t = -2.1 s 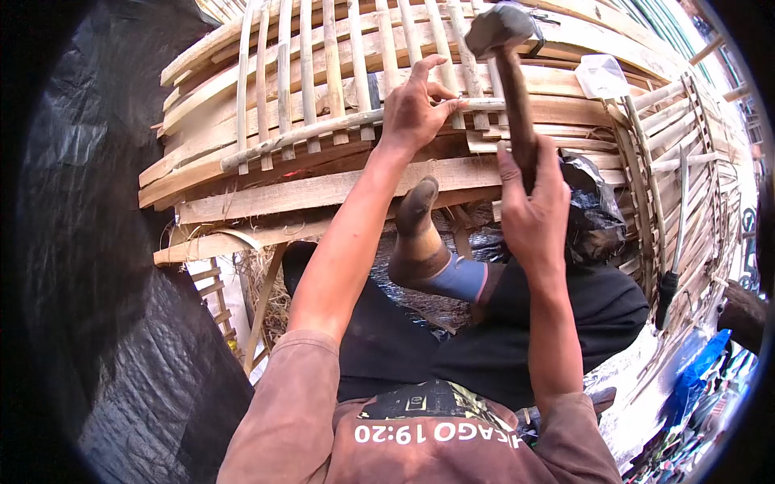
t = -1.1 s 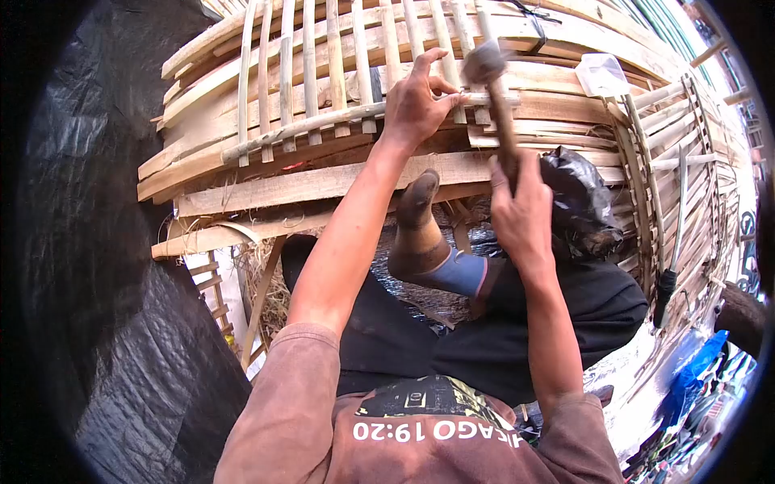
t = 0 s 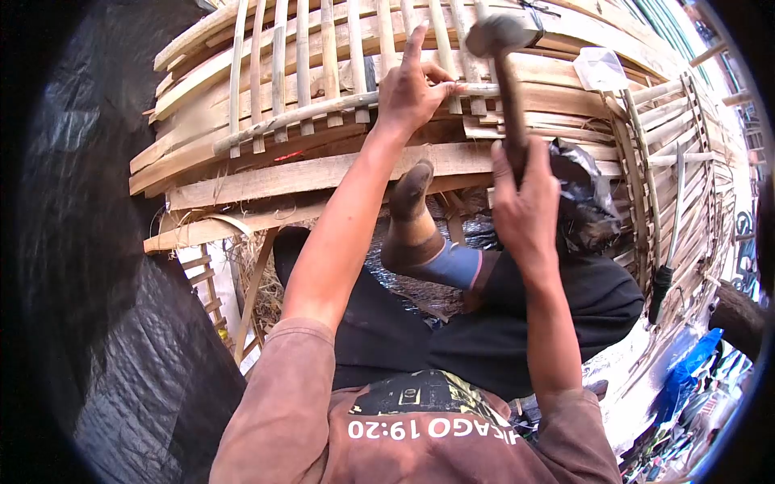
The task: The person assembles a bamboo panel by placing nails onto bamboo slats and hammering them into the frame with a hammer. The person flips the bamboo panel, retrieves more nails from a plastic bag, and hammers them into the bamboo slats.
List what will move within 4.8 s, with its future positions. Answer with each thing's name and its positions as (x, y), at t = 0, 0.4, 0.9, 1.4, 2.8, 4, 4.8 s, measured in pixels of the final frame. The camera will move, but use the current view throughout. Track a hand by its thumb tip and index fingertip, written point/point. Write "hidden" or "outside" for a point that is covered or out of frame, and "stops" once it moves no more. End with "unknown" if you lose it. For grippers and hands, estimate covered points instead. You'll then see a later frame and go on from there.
hammer with wooden handle: (511, 97) (511, 89) (551, 99) (538, 73) (486, 109) (570, 80) (515, 79)
slatted bamboo panel: (356, 44) (355, 49) (357, 41) (358, 52) (356, 50) (353, 61) (353, 61)
left hand: (463, 90)/(423, 26) (462, 91)/(426, 31) (463, 91)/(436, 37) (462, 89)/(434, 32) (376, 56)/(376, 30) (377, 55)/(366, 36) (378, 54)/(369, 34)
right hand: (499, 149)/(514, 152) (497, 145)/(512, 147) (529, 154)/(539, 157) (523, 131)/(533, 121) (488, 156)/(497, 142) (530, 142)/(543, 125) (501, 140)/(511, 132)

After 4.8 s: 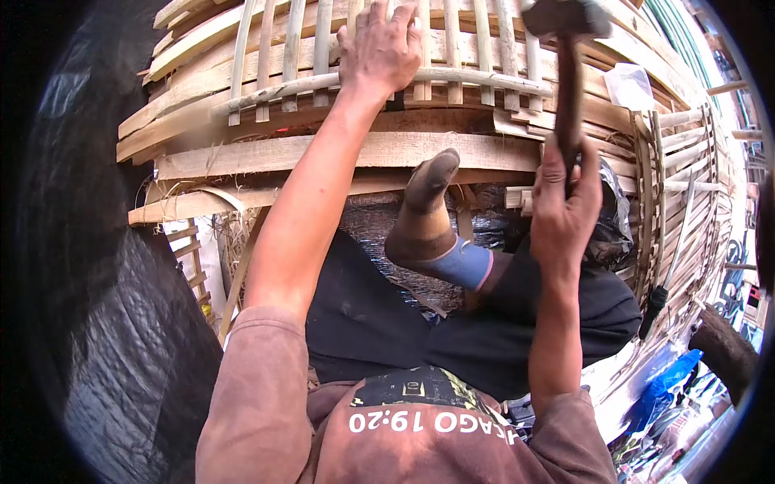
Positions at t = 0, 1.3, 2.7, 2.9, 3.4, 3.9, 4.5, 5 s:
hammer with wooden handle: (569, 85) (557, 166) (556, 185) (563, 193) (569, 121) (585, 166) (548, 194) (542, 194)
slatted bamboo panel: (381, 31) outside outside outside outside outside hidden hidden
left hand: (412, 28)/(404, 5) (422, 104)/(439, 60) (445, 43)/outside (430, 114)/(456, 76) (413, 110)/(450, 78) (438, 92)/(452, 58) unknown
right hand: (546, 146)/(553, 138) (539, 204)/(530, 199) (541, 214)/(531, 210) (545, 228)/(532, 222) (551, 174)/(571, 150) (558, 207)/(562, 190) (533, 224)/(526, 213) (527, 221)/(522, 219)

